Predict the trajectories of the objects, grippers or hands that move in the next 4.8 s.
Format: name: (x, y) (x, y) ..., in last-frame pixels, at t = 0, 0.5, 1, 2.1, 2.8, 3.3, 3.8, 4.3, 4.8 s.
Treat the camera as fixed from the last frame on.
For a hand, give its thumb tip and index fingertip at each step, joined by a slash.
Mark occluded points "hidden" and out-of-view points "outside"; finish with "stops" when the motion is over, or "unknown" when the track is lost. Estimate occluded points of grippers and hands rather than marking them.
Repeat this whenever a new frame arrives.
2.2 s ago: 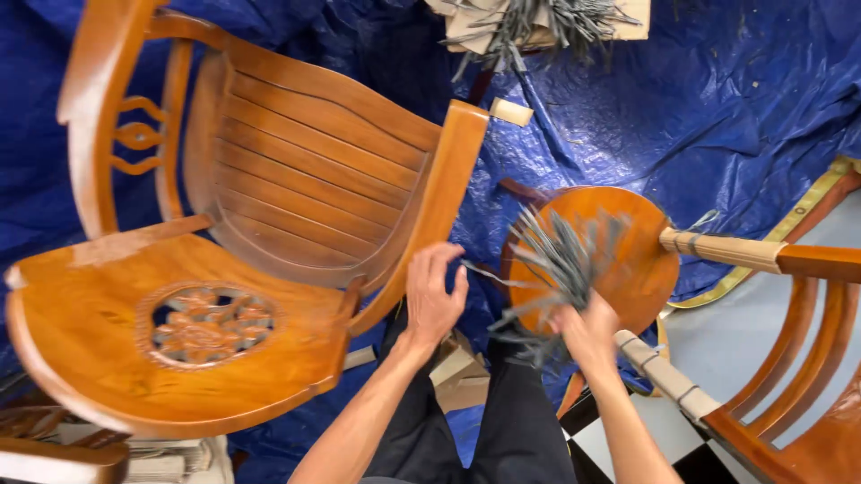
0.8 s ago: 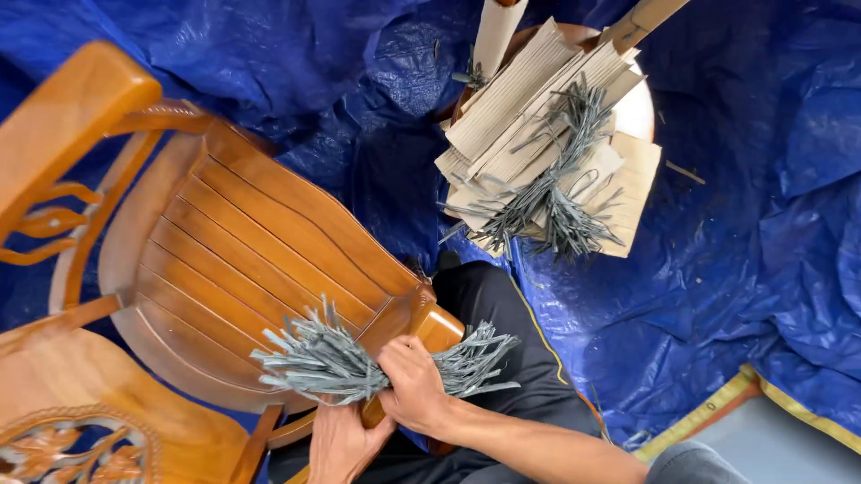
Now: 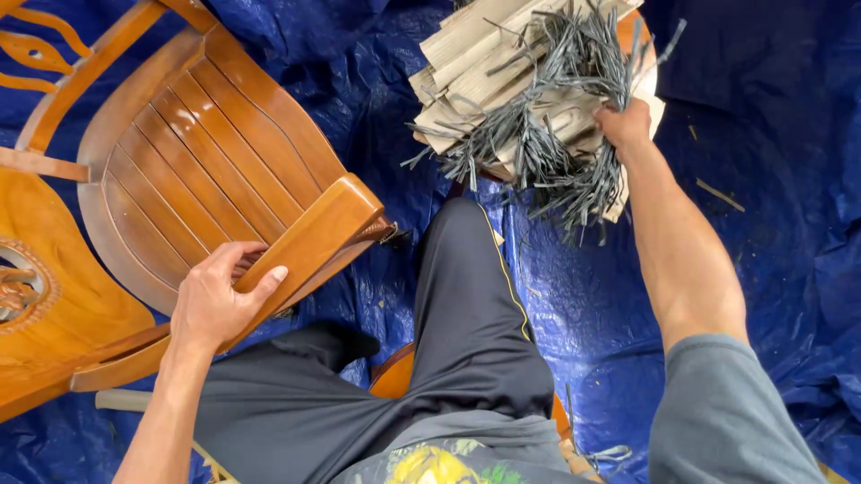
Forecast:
bundle of grey plastic ties: (612, 121) (701, 79) (666, 143) (378, 218) (367, 242) (287, 244) (262, 230) (285, 216) (389, 223)
corrugated cardboard strip: hidden (640, 60) (627, 10) (303, 225) (307, 223) (278, 243) (296, 243) (292, 235) (307, 219)
left hand: (284, 272)/(262, 250) (295, 272)/(273, 252) (260, 262)/(253, 258) (289, 274)/(249, 235) (297, 265)/(255, 220) (306, 270)/(249, 236) (323, 263)/(268, 236) (317, 257)/(264, 229) (325, 266)/(259, 228)
right hand: (600, 112)/(605, 106) (698, 30)/(704, 19) outside/(677, 21) (370, 207)/(376, 190) (358, 219)/(360, 218) (316, 204)/(313, 199) (314, 208)/(298, 192) (326, 207)/(300, 180) (384, 203)/(386, 197)

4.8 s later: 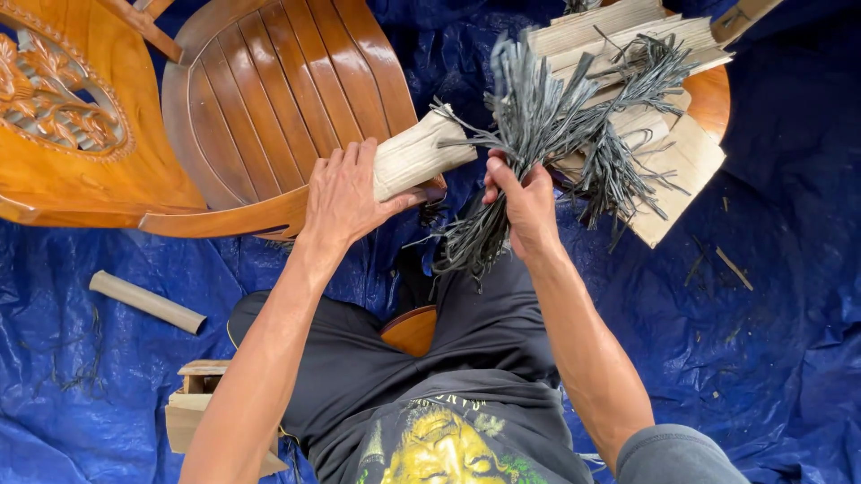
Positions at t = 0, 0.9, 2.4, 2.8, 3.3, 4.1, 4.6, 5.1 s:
bundle of grey plastic ties: (514, 168) (468, 178) (350, 51) (330, 130) stops
corrugated cardboard strip: (420, 153) (367, 185) (367, 185) (367, 185) (400, 165) (409, 157) (415, 164) (402, 169)
single grey plastic tie: hidden hidden (302, 108) (304, 129) hidden hidden (554, 59) (514, 109)
left hand: (416, 201)/(373, 147) (419, 160)/(417, 151) (294, 135)/(297, 141) (301, 130)/(302, 135) (402, 166)/(371, 122) (407, 193)/(380, 147) (409, 196)/(388, 143) (404, 200)/(384, 144)
right hand: (495, 160)/(493, 158) (450, 191)/(448, 192) (319, 75)/(324, 52) (318, 144)/(311, 141) (386, 111)/(390, 109) (373, 104)/(380, 106) (532, 88)/(536, 66) (448, 110)/(449, 117)

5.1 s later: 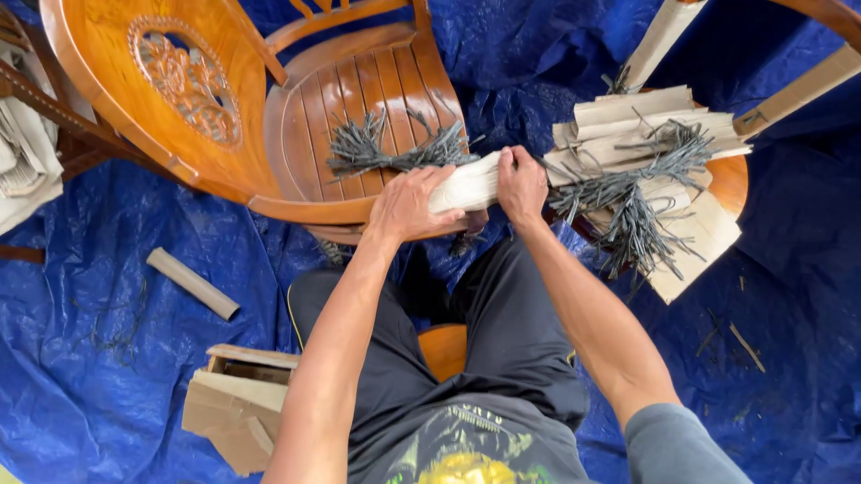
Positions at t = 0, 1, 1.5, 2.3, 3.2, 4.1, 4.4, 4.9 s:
single grey plastic tie: (562, 154) (501, 207) (480, 213) (472, 209) (500, 198) (490, 172) (484, 159) (481, 177)
left hand: (458, 215)/(448, 165) (487, 202)/(478, 161) (481, 156)/(472, 160) (473, 152)/(468, 158) (470, 135)/(466, 144) (485, 152)/(483, 148) (480, 145)/(478, 143) (462, 138)/(458, 139)
right hand: (506, 145)/(504, 152) (504, 213)/(495, 212) (482, 207)/(484, 214) (479, 204)/(481, 208) (495, 198)/(484, 192) (482, 114)/(481, 120) (484, 173)/(490, 170) (493, 158)/(490, 164)

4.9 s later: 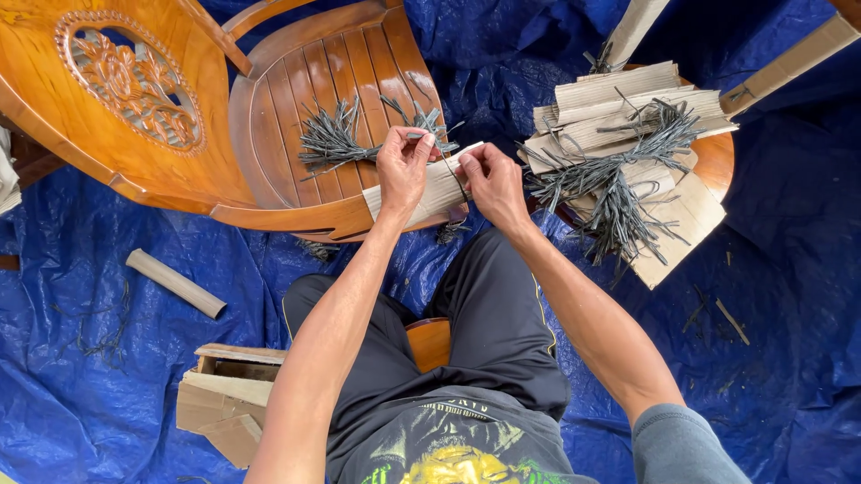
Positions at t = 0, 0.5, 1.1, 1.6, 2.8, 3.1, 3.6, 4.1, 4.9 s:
single grey plastic tie: (453, 175) (461, 148) (464, 170) (468, 163) (453, 160) (456, 175) (455, 168) (451, 161) (447, 161)
left hand: (431, 134)/(427, 136) (439, 140)/(433, 141) (466, 146)/(460, 137) (464, 209)/(443, 141) (451, 145)/(447, 151) (431, 137)/(425, 142) (434, 132)/(430, 142) (437, 131)/(434, 139) (441, 133)/(437, 137)
right hand: (464, 155)/(463, 161) (463, 150)/(462, 156) (458, 153)/(456, 157) (471, 143)/(465, 157) (456, 162)/(462, 155) (458, 182)/(467, 180) (458, 164)/(463, 163) (456, 155)/(461, 157) (450, 178)/(458, 172)

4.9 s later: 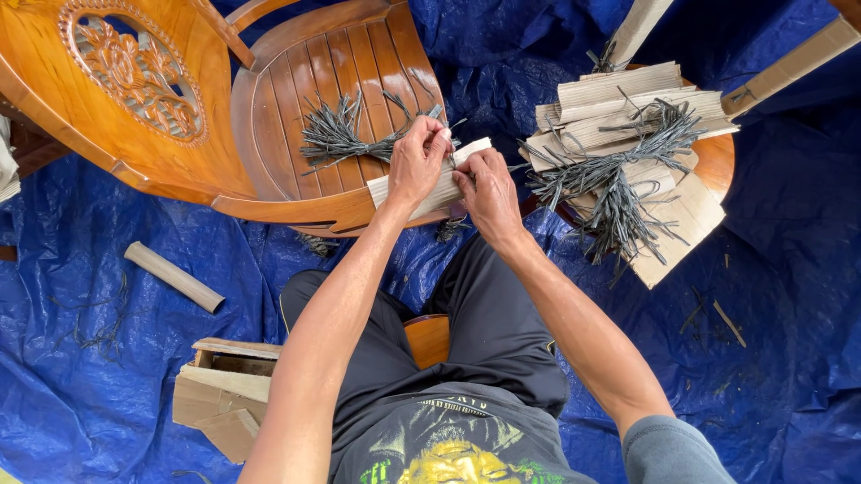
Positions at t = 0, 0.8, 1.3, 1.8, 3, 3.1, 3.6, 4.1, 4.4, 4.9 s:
corrugated cardboard strip: (435, 180) (428, 181) (422, 161) stops
single grey plastic tie: (452, 159) (465, 190) (464, 188) (460, 184) (463, 171) (463, 173) (456, 158) (473, 168) (463, 163) (466, 164)
left hand: (447, 131)/(442, 135) (464, 168)/(453, 155) (466, 152)/(461, 150) (451, 145)/(448, 147) (460, 155)/(459, 152) (458, 148)/(455, 148) (451, 169)/(457, 160) (478, 172)/(483, 154) (457, 171)/(461, 163) (460, 176)/(458, 169)
right hand: (455, 175)/(463, 170) (466, 193)/(474, 194) (466, 190)/(476, 196) (465, 203)/(470, 210) (468, 179)/(471, 178) (466, 183)/(467, 180) (466, 173)/(468, 169) (468, 173)/(468, 175) (467, 167)/(465, 174) (470, 166)/(475, 167)

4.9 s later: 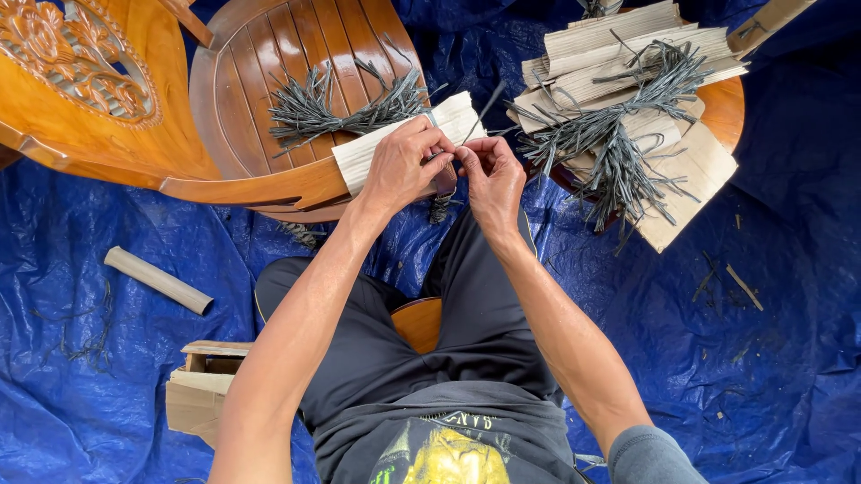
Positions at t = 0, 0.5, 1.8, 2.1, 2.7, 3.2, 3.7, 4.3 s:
forked bundle of grey plastic ties: (611, 122) (611, 122) (611, 122) (611, 122) (611, 122) (611, 122) (611, 122) (635, 127)
single grey plastic tie: (455, 145) (452, 153) (448, 150) (445, 147) (449, 152) (453, 149) (454, 165) (454, 165)
left hand: (450, 159)/(448, 151) (451, 157)/(446, 152) (445, 163)/(438, 158) (445, 163)/(440, 158) (443, 162)/(438, 157) (436, 153)/(429, 144) (433, 128)/(430, 119) (430, 135)/(427, 133)
right hand: (461, 147)/(467, 148) (457, 156)/(461, 150) (462, 154)/(456, 157) (455, 148)/(454, 155) (456, 146)/(457, 154) (481, 143)/(485, 154) (596, 165)/(598, 162) (633, 111)/(648, 110)

